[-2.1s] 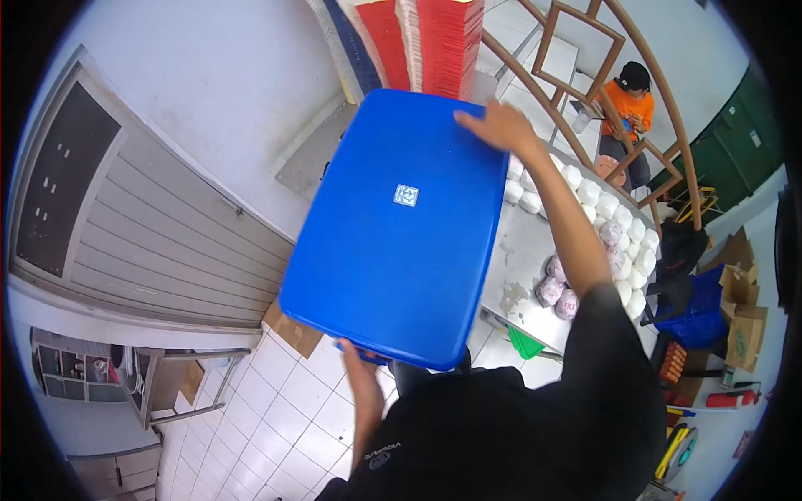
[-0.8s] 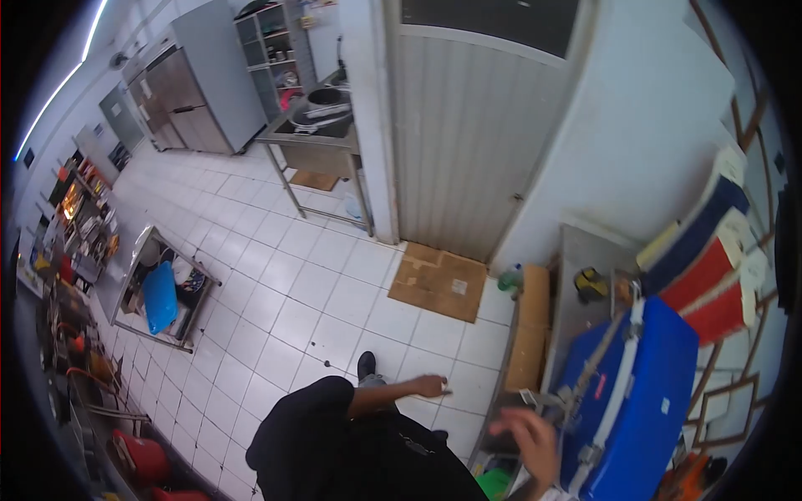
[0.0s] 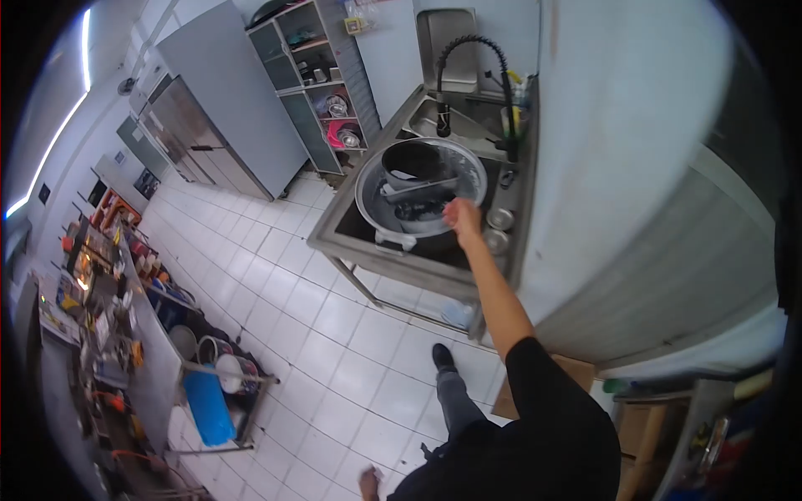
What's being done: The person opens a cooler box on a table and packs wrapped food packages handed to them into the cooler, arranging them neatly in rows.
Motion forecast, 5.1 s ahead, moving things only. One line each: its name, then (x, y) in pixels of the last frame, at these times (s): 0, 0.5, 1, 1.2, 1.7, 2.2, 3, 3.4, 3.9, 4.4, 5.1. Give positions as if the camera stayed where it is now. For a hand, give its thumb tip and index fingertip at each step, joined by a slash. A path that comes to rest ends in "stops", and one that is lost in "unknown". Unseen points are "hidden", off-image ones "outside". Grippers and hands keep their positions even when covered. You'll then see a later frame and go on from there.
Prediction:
left hand: (370, 462)/(375, 463) (363, 408)/(362, 413) (358, 386)/(353, 386) (364, 388)/(358, 379) (372, 405)/(370, 404) (534, 458)/(529, 457) unknown
right hand: (458, 198)/(453, 199) (483, 143)/(485, 142) (421, 174)/(419, 186) (379, 266)/(381, 271) (528, 478)/(529, 480) outside unknown

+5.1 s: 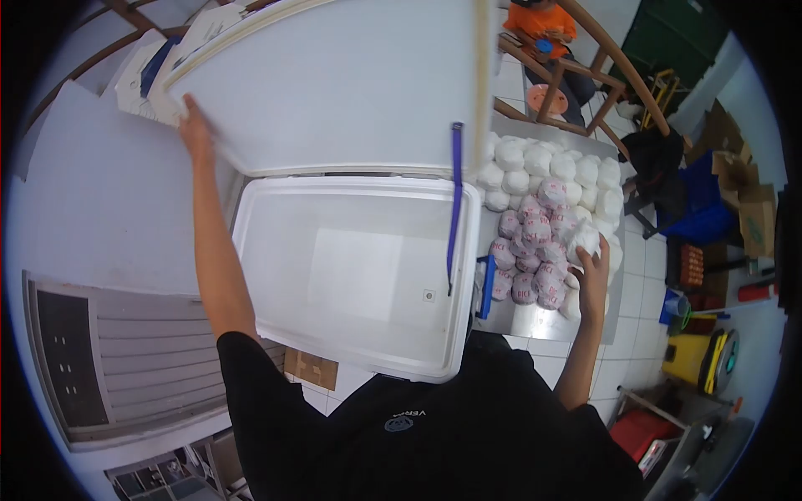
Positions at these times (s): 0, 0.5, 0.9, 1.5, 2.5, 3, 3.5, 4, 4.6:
blue cooler box with hinged lid: (357, 257) (338, 234) (351, 239) stops
white wrapped food package: (584, 244) (561, 242) (529, 219) (387, 229) (417, 234) (421, 230) (425, 224) stops
white wrapped food package: hidden hidden hidden hidden (614, 204) (503, 188) (377, 246) (404, 231) (401, 229)
white wrapped food package: hidden hidden hidden hidden hidden hidden hidden (603, 231) (457, 196)
left hand: (188, 95)/(201, 104) (197, 102)/(188, 120) (220, 113)/(193, 118) (386, 230)/(377, 212) (408, 228)/(400, 229) (412, 198)/(413, 178) (387, 248)/(380, 237) (403, 223)/(384, 228) (473, 218)/(459, 192)
right hand: (582, 248)/(596, 233) (561, 258)/(578, 230) (529, 240)/(544, 192) (446, 274)/(447, 194) (605, 198)/(621, 198) (487, 208)/(514, 151) (595, 210)/(618, 209) (593, 219)/(619, 217) (460, 227)/(507, 153)

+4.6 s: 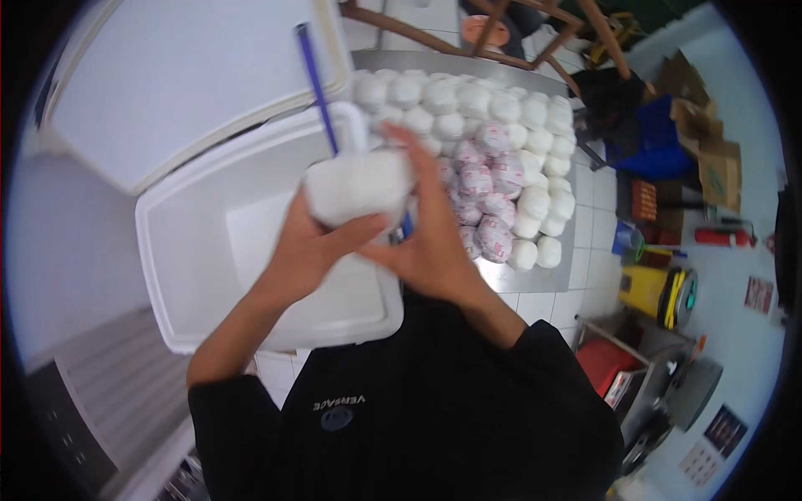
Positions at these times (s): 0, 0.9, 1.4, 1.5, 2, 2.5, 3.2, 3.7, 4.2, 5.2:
white wrapped food package: (358, 188) (292, 203) (284, 205) stops
white wrapped food package: hidden (554, 188) (411, 176) (328, 202) (269, 193) (229, 195) (264, 212) stops
white wrapped food package: hidden hidden hidden hidden hidden (549, 249) (573, 266) (530, 173) (231, 221) (242, 221)
white wrapped food package: hidden hidden hidden hidden hidden hidden hidden hidden (560, 200) (540, 252)
left hand: (382, 221)/(365, 173) (298, 194)/(276, 200) (314, 223)/(289, 143) (348, 269)/(327, 166) (270, 206)/(269, 175) (232, 209)/(232, 179) (263, 205)/(249, 205) (243, 202)/(244, 180) (248, 233)/(234, 209) (244, 214)/(232, 209)
right hand: (368, 228)/(428, 119) (540, 191)/(562, 173) (392, 224)/(433, 121) (331, 250)/(333, 147) (563, 194)/(584, 182) (541, 255)/(562, 256) (566, 256)/(573, 265) (523, 192)/(541, 157) (535, 192)/(554, 178) (534, 250)/(545, 246)

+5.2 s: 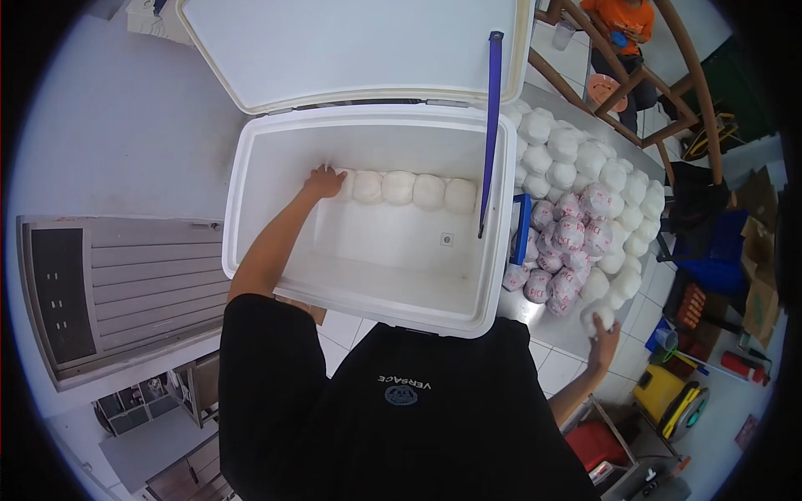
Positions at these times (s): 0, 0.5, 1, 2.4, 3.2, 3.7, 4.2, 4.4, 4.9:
white wrapped food package: (598, 318) (458, 187) (445, 230) (465, 225) stops
white wrapped food package: hidden hidden (631, 269) (423, 230) (429, 225) (433, 224) stops
white wrapped food package: hidden hidden hidden (614, 293) (644, 295) (482, 238) (390, 225) (395, 220) (398, 220)
white wrapped food package: hidden hidden (595, 285) (595, 285) (595, 285) (595, 285) (596, 288) (598, 291) (580, 235)
left hand: (343, 179)/(331, 169) (470, 233)/(467, 178) (451, 239)/(432, 231) (420, 229)/(405, 226) (453, 253)/(457, 238) (470, 273)/(454, 206) (396, 228)/(380, 231) (396, 223)/(390, 224) (485, 237)/(488, 199)
right hand: (595, 315)/(604, 314) (603, 257)/(576, 193) (623, 267)/(642, 274) (613, 286)/(624, 299) (641, 286)/(654, 289) (479, 279)/(516, 200) (594, 281)/(591, 288) (596, 287)/(601, 292) (578, 261)/(606, 211)

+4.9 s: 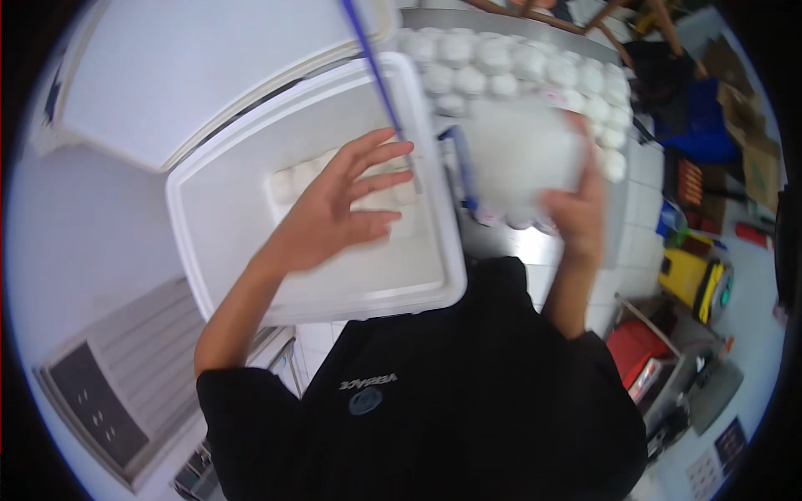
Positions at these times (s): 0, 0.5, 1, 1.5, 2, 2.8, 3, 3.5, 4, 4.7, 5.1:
white wrapped food package: (524, 157) (310, 218) (316, 213) hidden hidden (319, 211) stops
white wrapped food package: hidden (593, 148) (599, 143) (533, 157) (290, 210) (292, 220) stops
white wrapped food package: hidden hidden hidden hidden (618, 158) (620, 156) (575, 137) (357, 188) (401, 222) (418, 218) (418, 217)
white wrapped food package: hidden hidden hidden hidden (588, 159) (588, 159) (588, 159) (588, 159) (586, 160) (607, 178) (621, 154)
left hand: (394, 207)/(396, 155) (316, 229)/(302, 221) (317, 211)/(314, 214) (345, 187)/(343, 165) (301, 209)/(292, 201) (285, 204)/(291, 214) (286, 201)/(290, 210) (366, 206)/(364, 162) (402, 222)/(395, 225) (412, 199)/(413, 223) (423, 211)/(408, 236)
right hand: (530, 193)/(551, 116) (585, 132)/(594, 147) (588, 133)/(605, 142) (546, 168)/(557, 116) (610, 152)/(631, 152) (634, 161)/(623, 144) (597, 145)/(584, 114) (440, 193)/(433, 142) (589, 150)/(588, 161) (605, 171)/(616, 177) (633, 158)/(639, 150)

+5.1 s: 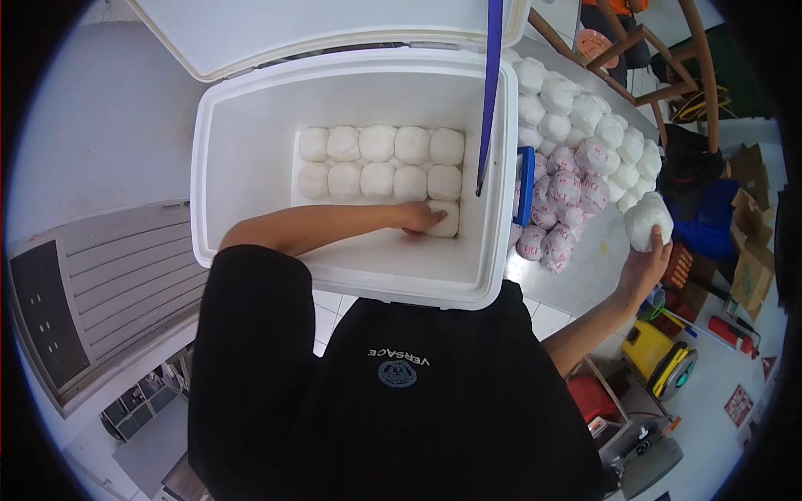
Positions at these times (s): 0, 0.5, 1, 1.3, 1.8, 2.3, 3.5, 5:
white wrapped food package: (648, 222) (440, 165) (396, 213) (404, 217) stops
white wrapped food package: hidden hidden (630, 143) (638, 142) (662, 173) (655, 209) (372, 212) (373, 213)
white wrapped food package: hidden hidden hidden hidden hidden hidden (648, 154) (335, 211)
left hand: (448, 213)/(424, 232) (442, 165)/(427, 125) (410, 205)/(383, 200) (414, 200)/(401, 216) (421, 218)/(400, 226) (411, 233)/(389, 200) (373, 208)/(372, 213) (350, 218)/(326, 208)
right hand: (657, 229)/(661, 223) (563, 172)/(556, 147) (619, 157)/(628, 126) (634, 154)/(649, 131) (650, 175)/(674, 165) (642, 209)/(668, 203) (639, 150)/(655, 158) (577, 129)/(585, 90)

